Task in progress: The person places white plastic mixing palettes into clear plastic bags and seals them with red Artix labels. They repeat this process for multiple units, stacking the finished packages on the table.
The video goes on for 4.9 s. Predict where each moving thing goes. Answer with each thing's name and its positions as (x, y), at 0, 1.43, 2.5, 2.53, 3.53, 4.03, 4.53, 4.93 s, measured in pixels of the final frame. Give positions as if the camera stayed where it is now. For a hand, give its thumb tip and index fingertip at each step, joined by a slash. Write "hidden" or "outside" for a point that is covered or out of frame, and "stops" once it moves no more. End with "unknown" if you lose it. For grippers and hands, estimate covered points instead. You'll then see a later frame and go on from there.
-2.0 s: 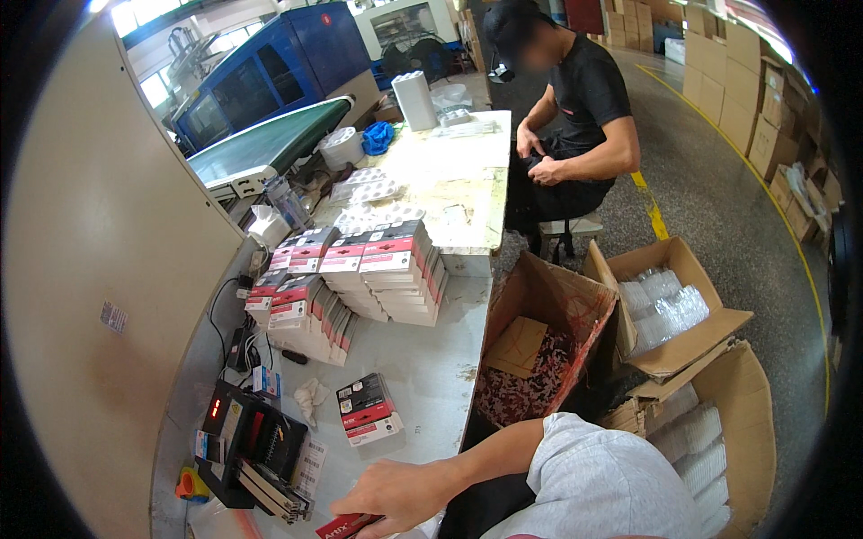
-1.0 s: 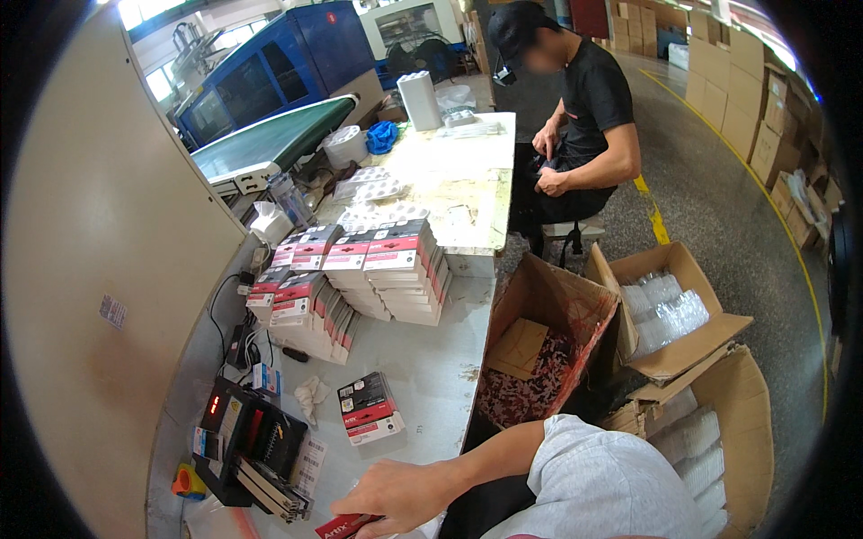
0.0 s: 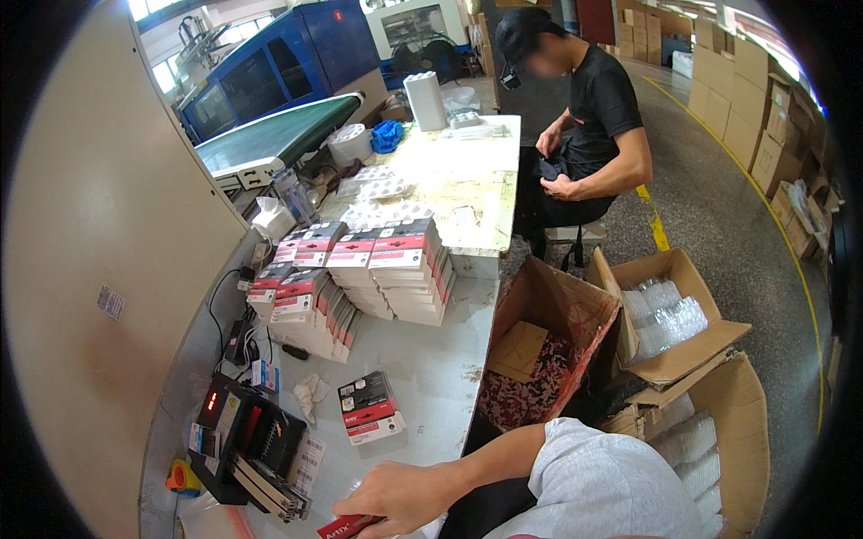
red Artix header card: (348, 526) outside (313, 530) (312, 529) (319, 521) (314, 516) (304, 522) outside
bagged white palette: hidden hidden outside outside outside (347, 537) outside outside
left hand: outside outside outside outside outside (315, 535)/(327, 534) outside outside
right hand: outside/(347, 525) outside/(341, 528) (338, 519)/(346, 519) (340, 517)/(348, 517) (337, 503)/(347, 506) (332, 494)/(340, 497) (326, 462)/(331, 453) (397, 415)/(373, 369)

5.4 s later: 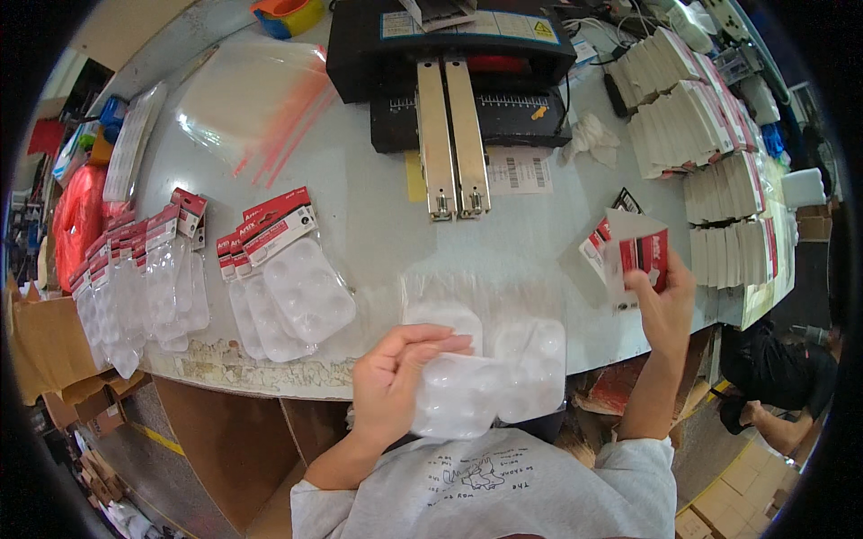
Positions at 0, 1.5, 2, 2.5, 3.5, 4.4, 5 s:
red Artix header card: (638, 256) (439, 209) (276, 217) (321, 189) (321, 189) (321, 189) hidden
bagged white palette: (456, 395) (452, 296) (307, 276) (352, 249) (352, 249) (352, 249) hidden
red Artix header card: hidden (618, 235) (614, 243) (634, 260) (468, 277) (439, 205) (240, 222)
bagged white palette: (530, 365) (530, 365) (530, 365) (506, 374) (461, 372) (444, 297) (270, 288)
left hand: (428, 342)/(442, 337) (401, 228)/(406, 255) (356, 276)/(323, 262) (485, 336)/(483, 328) (410, 311)/(421, 329) (379, 231)/(393, 243) (323, 272)/(292, 236)
right hand: (597, 280)/(621, 238) (497, 225)/(492, 234) (596, 259)/(640, 212) (606, 273)/(615, 240) (522, 315)/(518, 323) (511, 222)/(510, 224) (590, 259)/(636, 212)

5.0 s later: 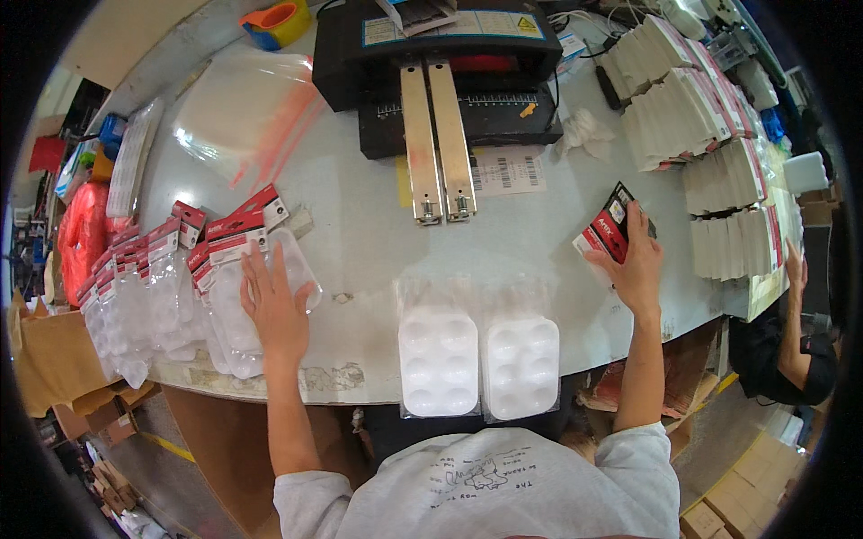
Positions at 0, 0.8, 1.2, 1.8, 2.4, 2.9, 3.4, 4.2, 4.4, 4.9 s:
bagged white palette: (270, 296) (250, 294) stops
red Artix header card: (608, 233) (490, 308) (454, 291) (434, 239) (431, 210) (314, 222) stops
bagged white palette: (522, 365) (460, 387) (449, 380) (449, 330) (438, 303) (325, 292) stops
red Artix header card: hidden (610, 233) (610, 233) (610, 233) (610, 233) (612, 237) (446, 327) (431, 267) (420, 204) (422, 206)
bagged white palette: (438, 362) (438, 362) (438, 362) (438, 362) (438, 362) (438, 362) (460, 390) (445, 360) (445, 297) (439, 296)
left hand: (321, 280)/(290, 246) (442, 339)/(446, 342) (406, 322)/(413, 325) (397, 264)/(407, 285) (375, 234)/(386, 249) (414, 315)/(400, 312) (440, 341)/(445, 347) (395, 292)/(406, 310) (395, 235)/(401, 261) (392, 227)/(397, 257)
right hand: (588, 256)/(634, 206) (477, 329)/(492, 298) (501, 301)/(506, 291) (491, 252)/(489, 267) (518, 218)/(519, 216) (589, 265)/(627, 220) (472, 331)/(494, 306) (497, 290)/(494, 301) (489, 232)/(483, 243) (489, 230)/(484, 240)

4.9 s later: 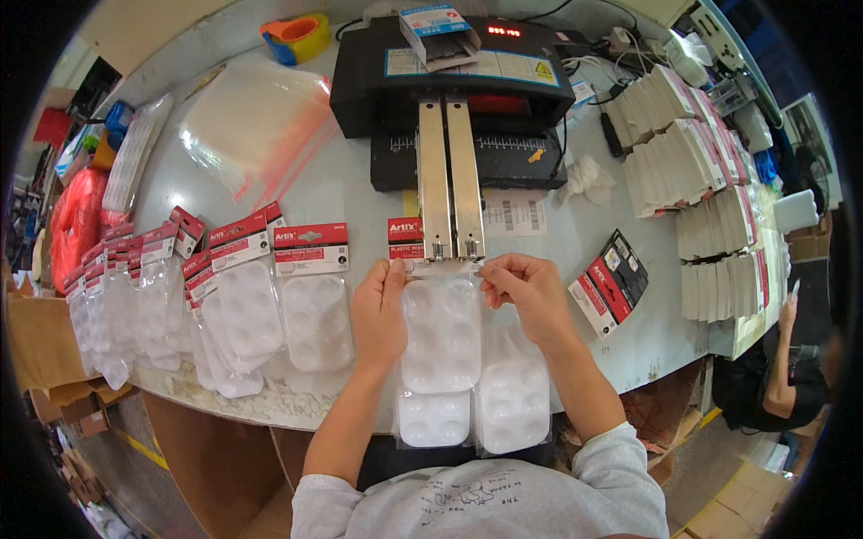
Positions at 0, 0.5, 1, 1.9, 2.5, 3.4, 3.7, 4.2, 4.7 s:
red Artix header card: (434, 247) (287, 259) stops
bagged white palette: (441, 334) (298, 334) stops
red Artix header card: (608, 280) (605, 278) (627, 303) (452, 320) (438, 242) (340, 248) stops
bagged white palette: (514, 402) (514, 402) (505, 401) (443, 405) (445, 333) (353, 312) stops
red Artix header card: hidden hidden hidden (607, 281) (607, 281) (608, 292) (489, 355) (467, 335) (444, 326)
bagged white palette: (434, 419) (434, 419) (434, 419) (434, 419) (434, 419) (431, 391) (446, 420) (454, 406) (448, 404)
left hand: (396, 261)/(398, 292) (300, 290)/(279, 272) (468, 368)/(464, 373) (395, 351)/(404, 357) (398, 267)/(404, 290) (398, 356)/(397, 359) (448, 384)/(449, 382) (423, 364)/(423, 378) (390, 351)/(400, 368)
right hand: (490, 272)/(485, 280) (581, 291)/(634, 249) (587, 326)/(607, 285) (500, 354)/(499, 359) (492, 267)/(485, 276) (584, 309)/(610, 276) (484, 375)/(498, 347) (502, 344)/(505, 329) (500, 366)/(493, 368)

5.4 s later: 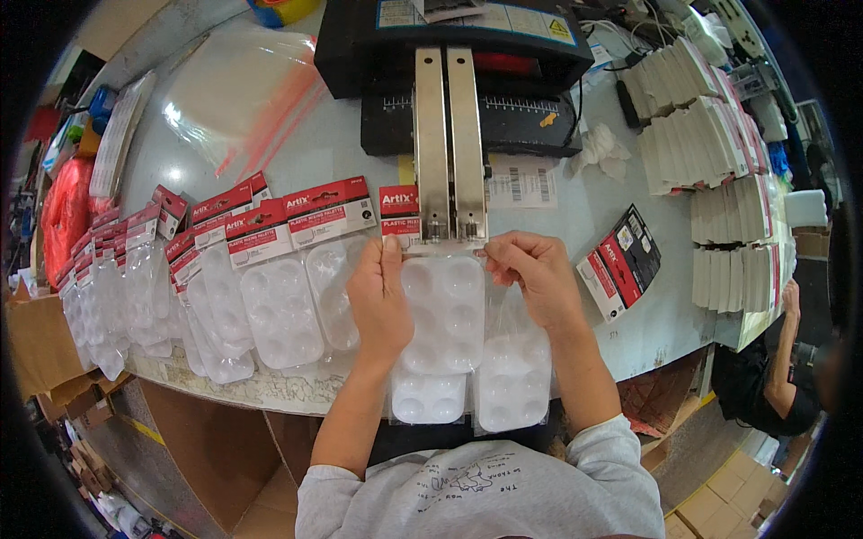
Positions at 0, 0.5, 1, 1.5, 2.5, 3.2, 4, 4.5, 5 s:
red Artix header card: (329, 210) (337, 204) (216, 237) (240, 230) (240, 230) (240, 230) hidden hidden hidden
bagged white palette: (336, 287) (358, 283) (237, 303) (257, 303) (257, 303) (257, 303) hidden hidden hidden
red Artix header card: (431, 218) (259, 217) (162, 256) (189, 248) stops
bagged white palette: (441, 314) (274, 298) (181, 317) (221, 314) stops
red Artix header card: (619, 261) (619, 261) (619, 261) (615, 267) (453, 312) (437, 248) (257, 227) stops
bagged white palette: (429, 399) (429, 399) (429, 399) (434, 373) (438, 396) (438, 343) (287, 300) stops
red Artix header card: hidden hidden hidden hidden (619, 259) (619, 259) (614, 255) (626, 258) (605, 312)
bagged white palette: hidden hidden hidden hidden hidden (430, 406) (430, 406) (460, 392) (485, 391)
left hand: (389, 243)/(398, 262) (364, 298)/(349, 252) (250, 310)/(239, 270) (409, 328)/(391, 327) (407, 339)/(410, 350) (389, 264)/(394, 293) (444, 332)/(420, 316) (421, 339)/(423, 332) (463, 356)/(475, 342)
right hand: (493, 245)/(484, 254) (592, 285)/(647, 237) (594, 278)/(639, 236) (598, 281)/(630, 250) (496, 329)/(504, 320) (492, 269)/(486, 281) (586, 294)/(644, 240) (609, 282)/(640, 253) (588, 332)/(592, 287)

